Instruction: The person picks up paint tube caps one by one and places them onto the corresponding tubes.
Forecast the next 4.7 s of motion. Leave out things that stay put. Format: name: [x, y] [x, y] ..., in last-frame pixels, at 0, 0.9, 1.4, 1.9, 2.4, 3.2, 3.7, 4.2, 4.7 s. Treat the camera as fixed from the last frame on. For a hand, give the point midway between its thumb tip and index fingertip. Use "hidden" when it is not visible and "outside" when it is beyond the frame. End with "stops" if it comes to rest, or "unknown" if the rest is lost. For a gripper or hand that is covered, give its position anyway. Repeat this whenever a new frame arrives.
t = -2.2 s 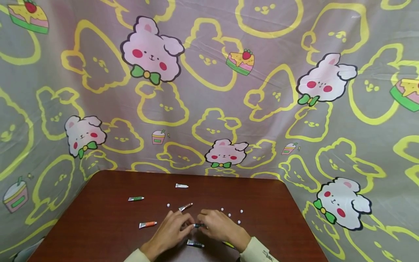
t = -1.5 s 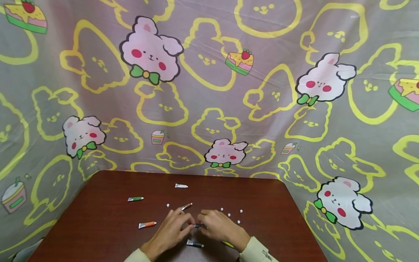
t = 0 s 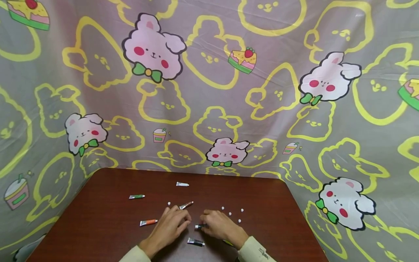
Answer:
left hand: [189, 223] [188, 222] [186, 220] [183, 215] [176, 209] [170, 204] [168, 205] [168, 205] [170, 209]
right hand: [202, 228] [202, 229] [204, 228] [206, 227] [201, 234] [197, 243] [198, 245] [199, 242] [199, 238]

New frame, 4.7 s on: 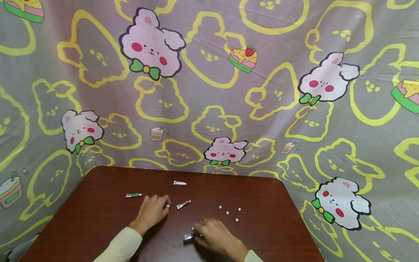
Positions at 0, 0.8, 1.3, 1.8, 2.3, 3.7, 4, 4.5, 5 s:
black paint tube: [191, 237] [199, 230] [201, 227] [204, 227] [202, 228] [200, 232] stops
small white cap: [168, 206] [179, 213] [181, 218] [184, 221] [186, 224] [191, 231] stops
left hand: [168, 208] [180, 214] [182, 220] [184, 222] [188, 225] [193, 232] stops
right hand: [196, 237] [199, 233] [199, 229] [202, 229] [199, 230] [198, 234] stops

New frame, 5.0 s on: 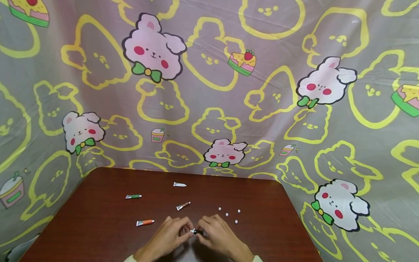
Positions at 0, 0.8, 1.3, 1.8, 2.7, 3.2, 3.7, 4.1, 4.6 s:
black paint tube: [199, 232] [199, 232] [200, 232] [200, 233] [200, 232] [198, 235] [197, 242] [195, 250] [194, 253]
small white cap: [192, 231] [194, 231] [193, 231] [194, 232] [194, 232] [193, 235] [191, 242] [189, 249] [187, 253]
left hand: [193, 233] [193, 233] [194, 233] [193, 233] [192, 233] [191, 236] [188, 234] [182, 232] [173, 228]
right hand: [198, 234] [198, 235] [198, 235] [197, 235] [197, 234] [197, 237] [197, 244] [193, 252] [192, 254]

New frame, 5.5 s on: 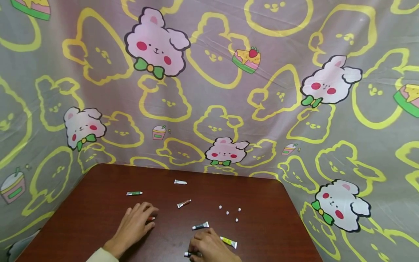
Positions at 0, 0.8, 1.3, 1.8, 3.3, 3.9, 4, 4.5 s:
orange paint tube: [151, 219] [149, 219] [149, 220] [150, 220] [163, 221] [169, 226] stops
small white cap: [237, 220] [237, 220] [237, 220] hidden hidden [231, 221] [230, 221] [222, 224]
left hand: [156, 218] [149, 220] [148, 220] [149, 221] [162, 223] [168, 226] stops
right hand: [191, 256] [189, 255] [210, 233] [222, 224] [236, 222] [231, 221] [230, 221] [222, 225]

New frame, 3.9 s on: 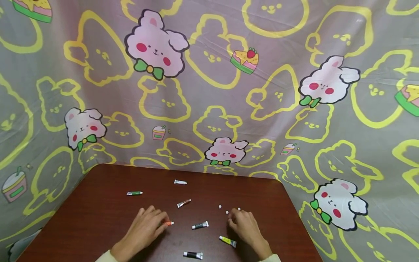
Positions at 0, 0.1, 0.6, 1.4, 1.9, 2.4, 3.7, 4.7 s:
orange paint tube: [168, 223] [168, 224] [170, 225] [173, 228] [174, 228] [175, 230] [182, 235] [185, 237]
small white cap: [230, 221] [229, 220] [221, 223] [213, 228] [208, 230] [204, 231] [198, 235] [192, 237]
left hand: [167, 225] [168, 226] [170, 226] [173, 229] [174, 230] [175, 233] [181, 237] [184, 238]
right hand: [230, 221] [229, 221] [222, 224] [213, 230] [207, 231] [202, 233] [196, 237] [190, 239]

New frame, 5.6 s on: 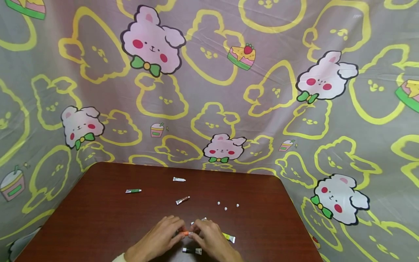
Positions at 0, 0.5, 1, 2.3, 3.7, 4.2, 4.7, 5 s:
orange paint tube: [184, 234] [185, 231] [185, 232] [186, 232] [179, 231] [169, 231] [165, 232] [164, 231]
small white cap: [190, 234] [190, 231] [191, 231] [192, 232] [185, 230] [174, 230] [170, 231] [169, 230]
left hand: [185, 235] [187, 234] [186, 234] [187, 235] [180, 234] [170, 232] [164, 235] [164, 234]
right hand: [189, 234] [191, 231] [189, 233] [190, 235] [196, 229] [208, 218] [216, 212] [218, 211]

